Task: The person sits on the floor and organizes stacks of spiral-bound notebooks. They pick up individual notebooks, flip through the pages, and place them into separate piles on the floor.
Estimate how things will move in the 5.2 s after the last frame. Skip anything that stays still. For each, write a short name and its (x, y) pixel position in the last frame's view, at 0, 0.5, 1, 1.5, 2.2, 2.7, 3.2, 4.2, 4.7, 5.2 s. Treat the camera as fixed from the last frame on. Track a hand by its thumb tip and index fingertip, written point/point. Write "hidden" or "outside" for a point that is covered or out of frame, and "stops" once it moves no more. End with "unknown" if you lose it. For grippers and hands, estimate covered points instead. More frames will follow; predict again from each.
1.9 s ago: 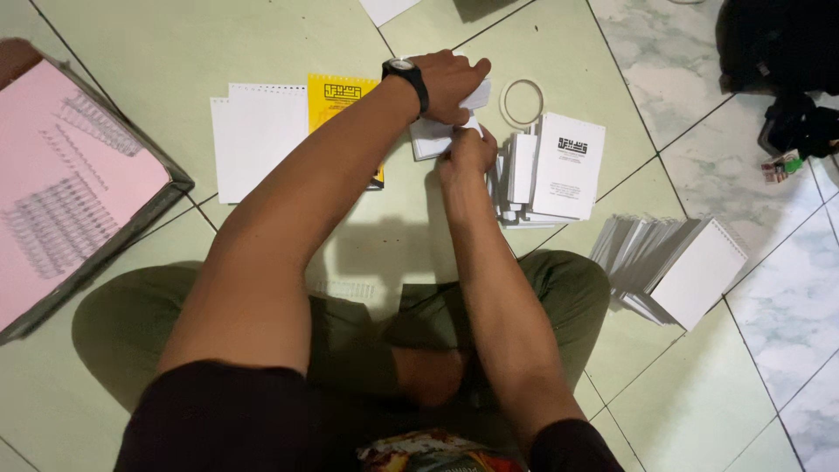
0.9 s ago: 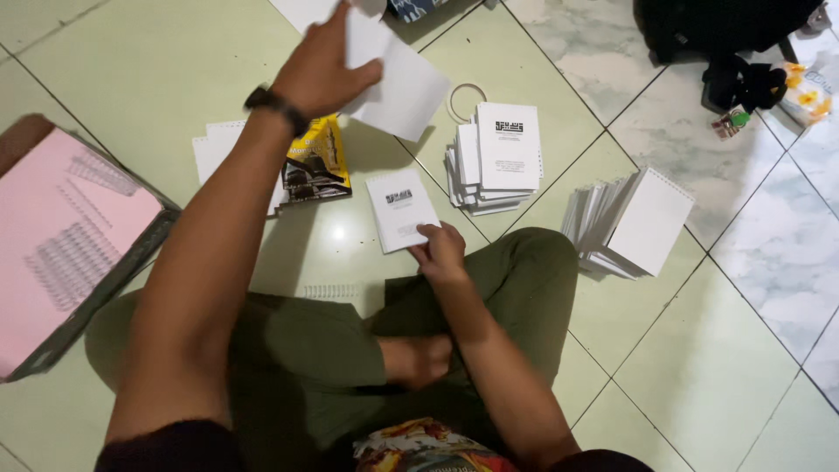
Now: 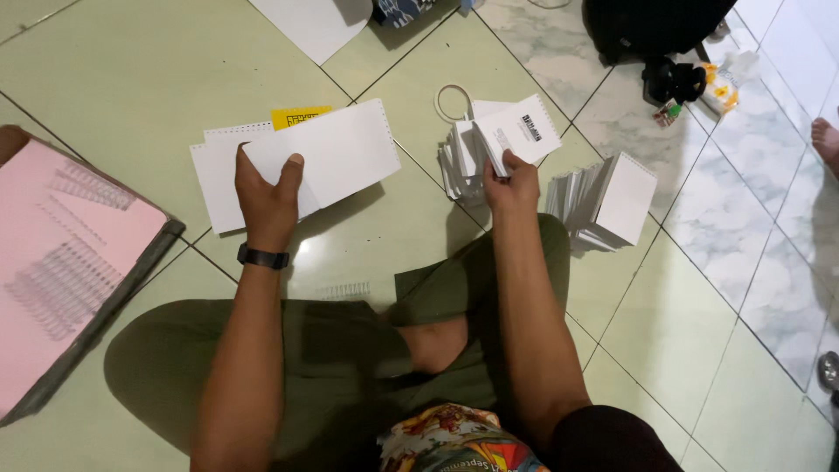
white punched page set with black logo: (518, 135) (506, 139) (503, 137) (498, 147) stops
stack of white punched notebook pages: (323, 157) (321, 159) (323, 163) (338, 170) (407, 217) (408, 208) (407, 196) (416, 197) stops
left hand: (298, 155)/(275, 136) (296, 159)/(272, 144) (298, 160)/(277, 149) (324, 169)/(292, 151) (426, 253)/(426, 226) (428, 240)/(415, 218) (433, 218)/(418, 210) (428, 210)/(413, 201) stops
right hand: (511, 153)/(505, 161) (494, 148)/(493, 156) (499, 153)/(494, 160) (476, 181)/(476, 183) (410, 210)/(400, 211) (429, 190)/(407, 207) (450, 210)/(424, 218) (452, 213)/(431, 213) stops

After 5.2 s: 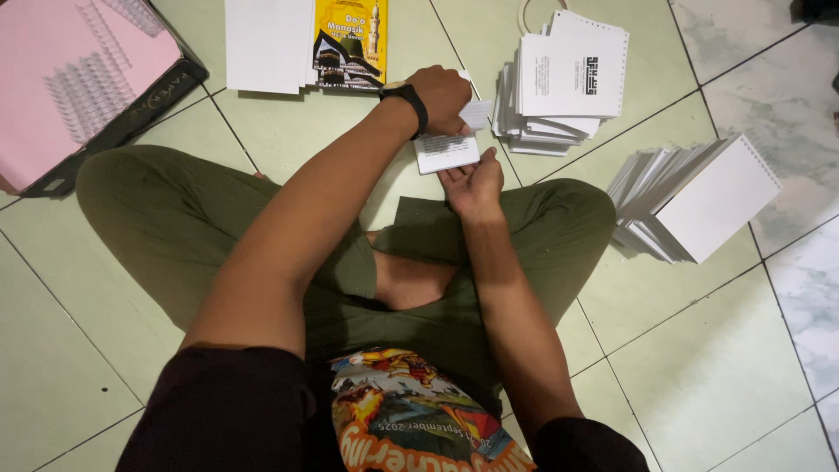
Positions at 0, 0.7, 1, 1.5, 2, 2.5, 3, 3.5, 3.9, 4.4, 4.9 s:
white punched page set with black logo: (447, 149) (445, 150) (446, 150) (446, 149) (445, 148) (446, 148) (446, 148) (446, 148) (447, 151) (458, 169) (598, 62)
stack of white punched notebook pages: (454, 114) (452, 113) (453, 113) (453, 112) (454, 111) (454, 111) (454, 110) (455, 111) (460, 112) (409, 106) (331, 169)
left hand: (465, 133)/(448, 114) (467, 129)/(444, 112) (469, 129)/(446, 110) (469, 127)/(445, 109) (468, 127)/(441, 109) (469, 127)/(444, 110) (468, 126)/(441, 109) (469, 126)/(441, 110) (464, 138)/(444, 117) (403, 128)/(378, 96) (312, 182)/(275, 201)
right hand: (490, 148)/(466, 142) (490, 149)/(467, 143) (491, 149)/(466, 142) (489, 150)/(469, 142) (491, 149)/(468, 143) (490, 149)/(467, 142) (485, 151)/(467, 145) (486, 151)/(466, 143) (456, 158)/(462, 159) (477, 192)/(487, 178) (608, 110)/(608, 110)

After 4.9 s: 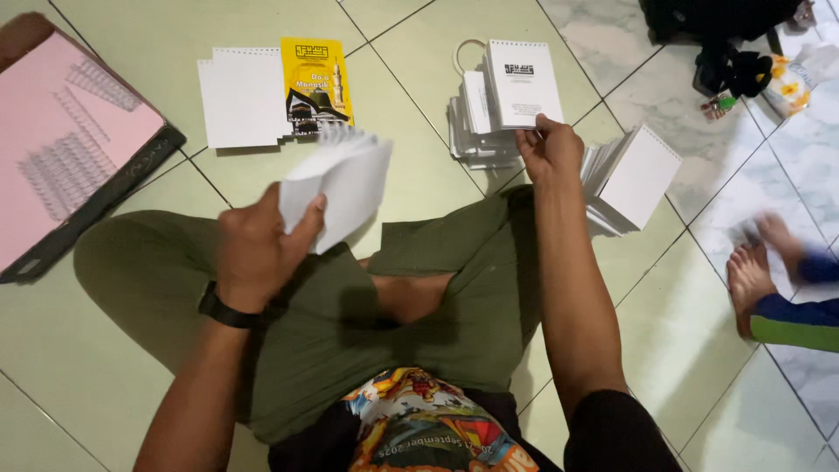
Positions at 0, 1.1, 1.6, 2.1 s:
stack of white punched notebook pages: (336, 187) (400, 168) (399, 160) (408, 164)
left hand: (320, 201)/(289, 222) (413, 192)/(413, 177) (415, 181)/(409, 178) (425, 162)/(404, 157)
right hand: (539, 119)/(539, 121) (445, 138)/(398, 152) (454, 148)/(411, 155) (451, 168)/(418, 170)

